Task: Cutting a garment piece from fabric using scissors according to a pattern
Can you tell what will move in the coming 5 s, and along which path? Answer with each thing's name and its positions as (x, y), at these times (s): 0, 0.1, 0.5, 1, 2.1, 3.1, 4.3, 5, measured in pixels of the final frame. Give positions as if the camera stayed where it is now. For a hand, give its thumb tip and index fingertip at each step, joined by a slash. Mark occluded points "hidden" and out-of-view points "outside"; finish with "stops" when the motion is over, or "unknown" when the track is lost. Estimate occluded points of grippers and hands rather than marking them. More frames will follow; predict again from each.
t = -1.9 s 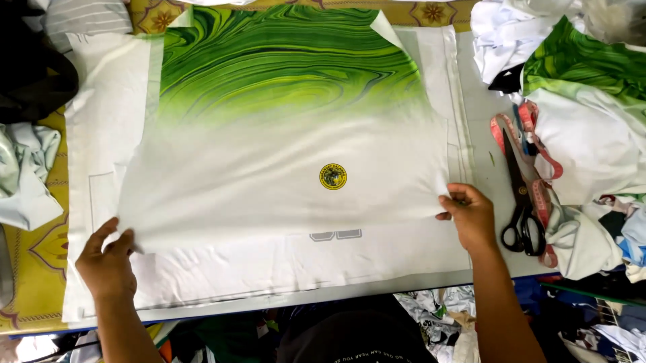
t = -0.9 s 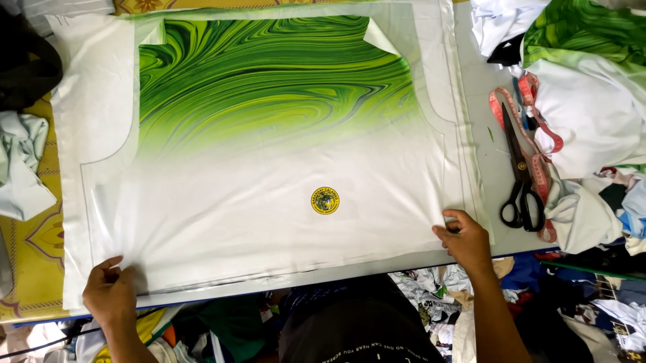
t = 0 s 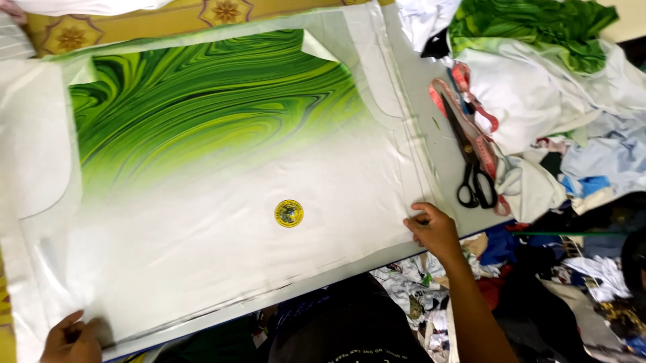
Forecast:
green and white printed fabric panel with yellow logo: (232, 176) (236, 180) (239, 174) (243, 173) (229, 177) (288, 137) (258, 133) (245, 172)
left hand: (96, 320)/(83, 314) (99, 319)/(82, 310) (93, 325)/(82, 310) (52, 268)/(45, 262) (69, 246)/(57, 240) (316, 45)/(316, 46) (306, 195)/(311, 181) (249, 295)/(239, 286)
right hand: (406, 221)/(410, 210) (407, 221)/(412, 210) (408, 220)/(413, 209) (407, 216)/(412, 208) (402, 216)/(411, 222) (399, 214)/(404, 218) (410, 182)/(411, 183) (404, 217)/(415, 202)

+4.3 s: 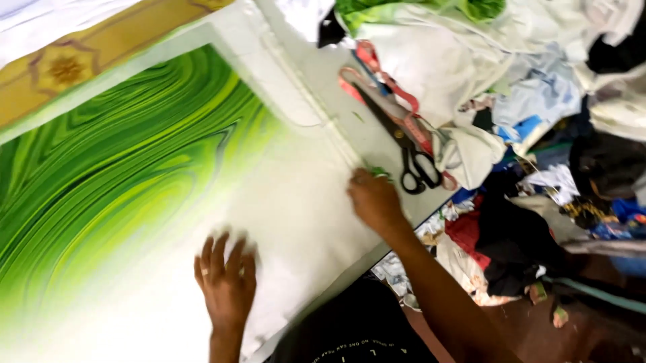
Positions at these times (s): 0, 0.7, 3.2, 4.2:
green and white printed fabric panel with yellow logo: (161, 212) (170, 251) (143, 253) (158, 263)
left hand: (245, 254)/(243, 238) outside outside outside
right hand: (353, 191)/(354, 192) (359, 227)/(366, 205) (361, 238)/(369, 237) (363, 245)/(356, 238)

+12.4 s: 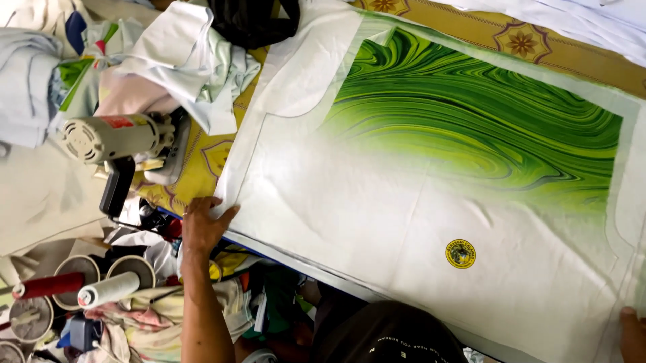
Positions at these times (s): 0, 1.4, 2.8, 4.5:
green and white printed fabric panel with yellow logo: (434, 187) (430, 194) (411, 174) (414, 169)
left hand: (235, 209)/(221, 204) (400, 87)/(391, 77) (426, 249)/(423, 216) unknown
right hand: (628, 299)/(624, 323) (614, 311)/(635, 325) (582, 342)/(586, 337) outside

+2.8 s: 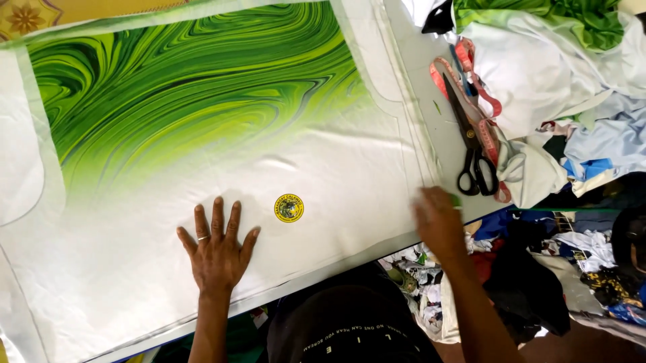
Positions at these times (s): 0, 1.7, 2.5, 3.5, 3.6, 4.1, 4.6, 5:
green and white printed fabric panel with yellow logo: (217, 166) (217, 159) (233, 152) (239, 141) (238, 143) (237, 143) (235, 146) (234, 149)
large black tailor's scissors: (469, 137) (468, 132) (470, 159) (424, 260) (424, 253) (418, 257) (421, 236) (418, 215)
right hand: (415, 203)/(416, 196) (471, 186)/(475, 178) (474, 177)/(477, 178) (429, 310)/(428, 305) (431, 305)/(424, 297) (410, 301)/(417, 299) (414, 271)/(421, 275) (411, 247)/(421, 255)

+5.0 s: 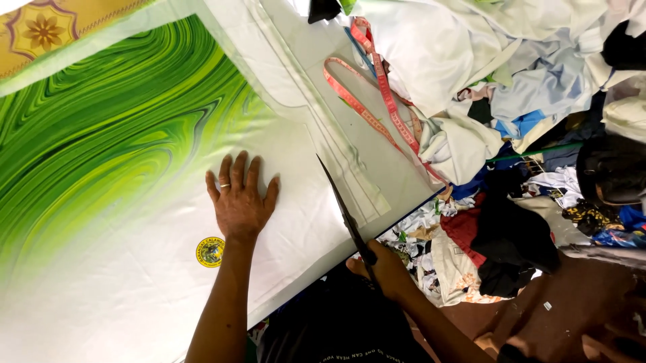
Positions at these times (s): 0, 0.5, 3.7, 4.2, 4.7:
large black tailor's scissors: (350, 224) (340, 201) hidden hidden hidden
right hand: (348, 261)/(364, 263) (334, 235)/(356, 243) unknown

